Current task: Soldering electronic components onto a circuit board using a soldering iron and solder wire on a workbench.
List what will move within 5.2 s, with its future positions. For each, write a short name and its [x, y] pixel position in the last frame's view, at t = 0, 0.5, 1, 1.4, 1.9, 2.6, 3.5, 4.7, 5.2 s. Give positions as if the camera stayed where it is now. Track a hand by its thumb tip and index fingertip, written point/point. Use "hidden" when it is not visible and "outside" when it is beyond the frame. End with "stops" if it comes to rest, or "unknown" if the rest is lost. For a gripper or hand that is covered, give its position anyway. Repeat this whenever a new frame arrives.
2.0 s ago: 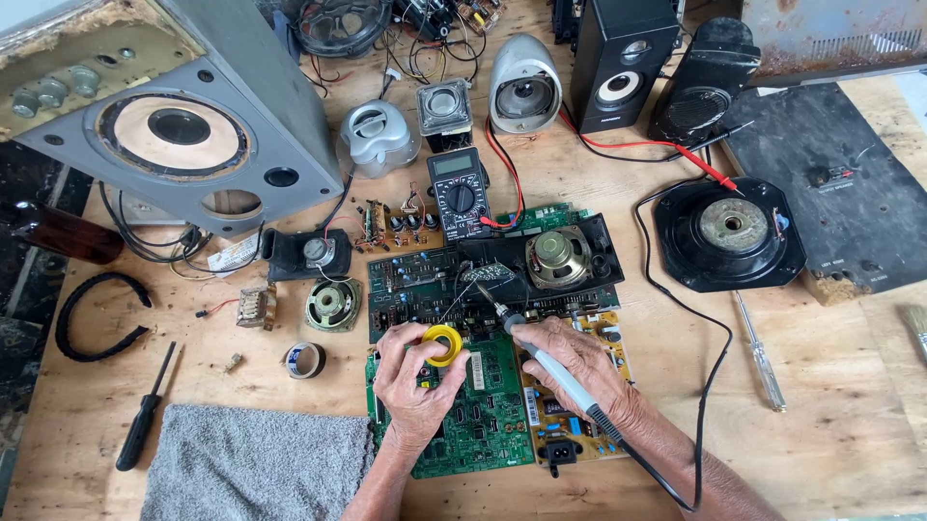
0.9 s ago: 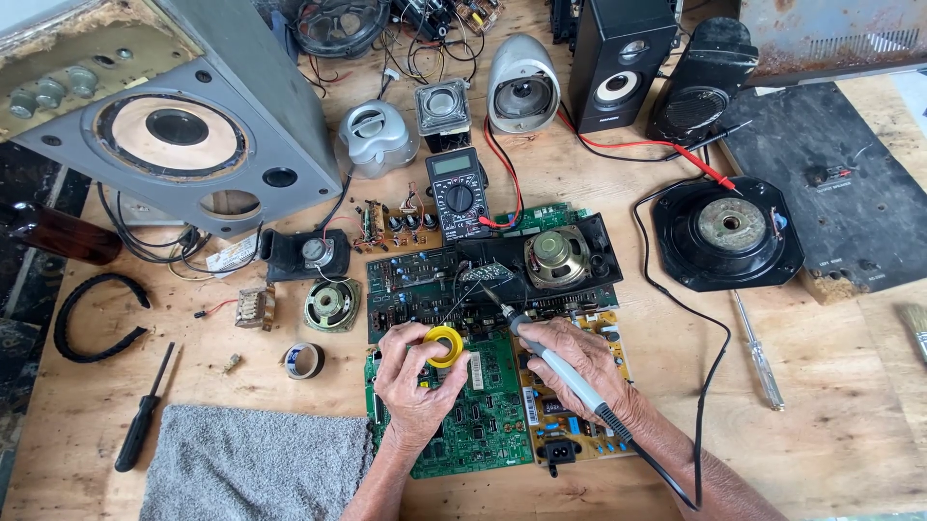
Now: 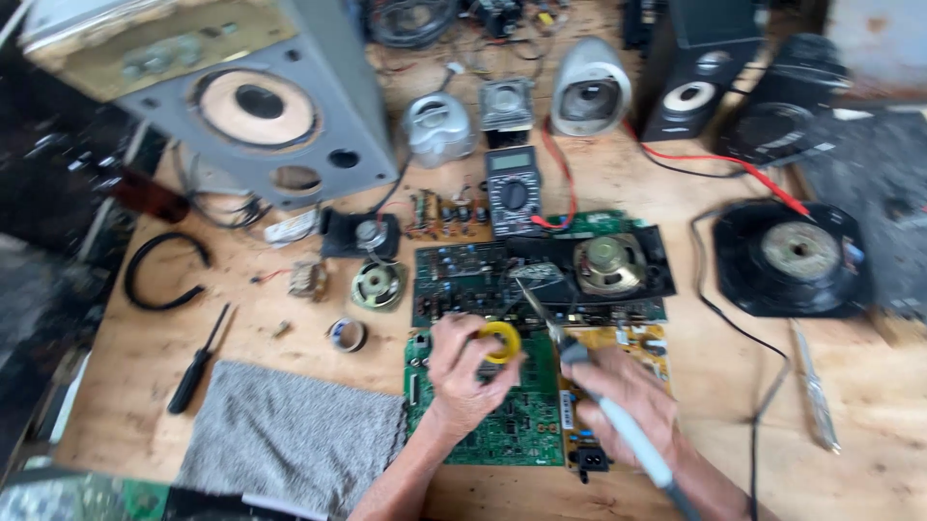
yellow solder wire spool: [498, 343] [538, 338] [482, 333] [483, 332] [484, 332] stops
gray corded soldering iron: [605, 401] [567, 457] [696, 287] [675, 295] [656, 312] [646, 317] [641, 317] stops
left hand: [520, 345]/[496, 350] [559, 347]/[533, 342] [501, 340]/[482, 343] [501, 338]/[482, 341] [500, 336]/[485, 338] [506, 336]/[496, 333] stops
right hand: [583, 409]/[576, 364] [597, 405]/[574, 417] [674, 282]/[657, 272] [658, 289]/[643, 276] [627, 308]/[619, 289] [619, 313]/[616, 295] [612, 314]/[610, 296] stops

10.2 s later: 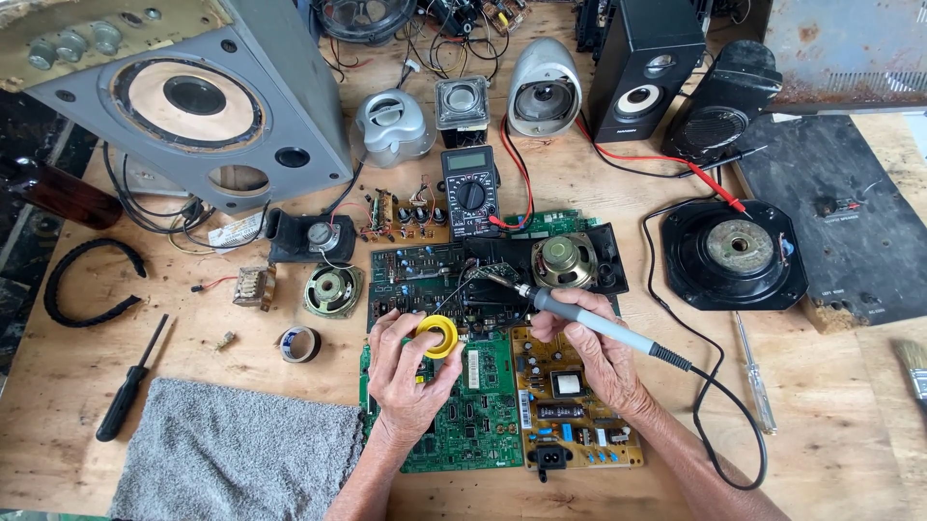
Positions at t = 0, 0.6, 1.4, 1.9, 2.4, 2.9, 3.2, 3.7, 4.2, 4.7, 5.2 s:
yellow solder wire spool: [436, 337] [436, 337] [461, 333] [458, 323] stops
gray corded soldering iron: [584, 317] [584, 317] [649, 294] [631, 294] stops
left hand: [458, 336]/[438, 339] [456, 336]/[437, 338] [478, 336]/[462, 334] [476, 325]/[462, 327] [476, 328]/[464, 328] [478, 325]/[467, 328] [478, 327]/[466, 328] [478, 327]/[464, 330] stops
right hand: [572, 328]/[556, 295] [573, 328]/[558, 296] [623, 293]/[614, 277] [607, 294]/[599, 280] [597, 292]/[590, 279] [596, 292]/[589, 279] [595, 292]/[588, 278] [595, 292]/[588, 279] stops

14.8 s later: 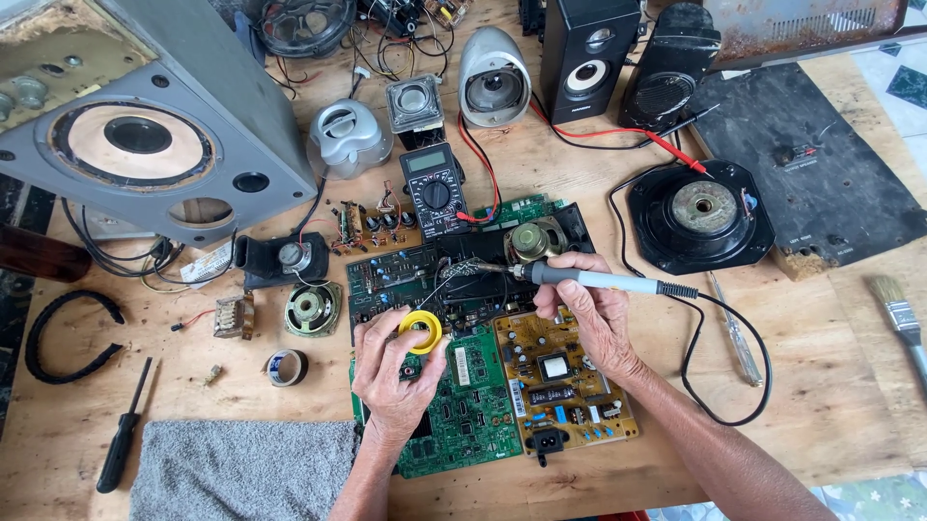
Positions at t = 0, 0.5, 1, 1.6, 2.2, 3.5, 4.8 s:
yellow solder wire spool: [420, 333] [417, 331] [412, 336] [417, 337] [426, 330] [416, 327] [477, 406]
gray corded soldering iron: [585, 278] [581, 277] [575, 282] [576, 293] [577, 288] [600, 278] [549, 340]
left hand: [443, 330]/[426, 335] [439, 329]/[422, 334] [433, 334]/[417, 340] [433, 336]/[420, 343] [441, 332]/[429, 336] [436, 329]/[422, 332] [506, 426]/[481, 405]
right hand: [566, 284]/[554, 266] [561, 284]/[550, 266] [556, 285]/[546, 268] [551, 291]/[545, 279] [553, 286]/[547, 274] [562, 278]/[567, 263] [552, 352]/[541, 320]

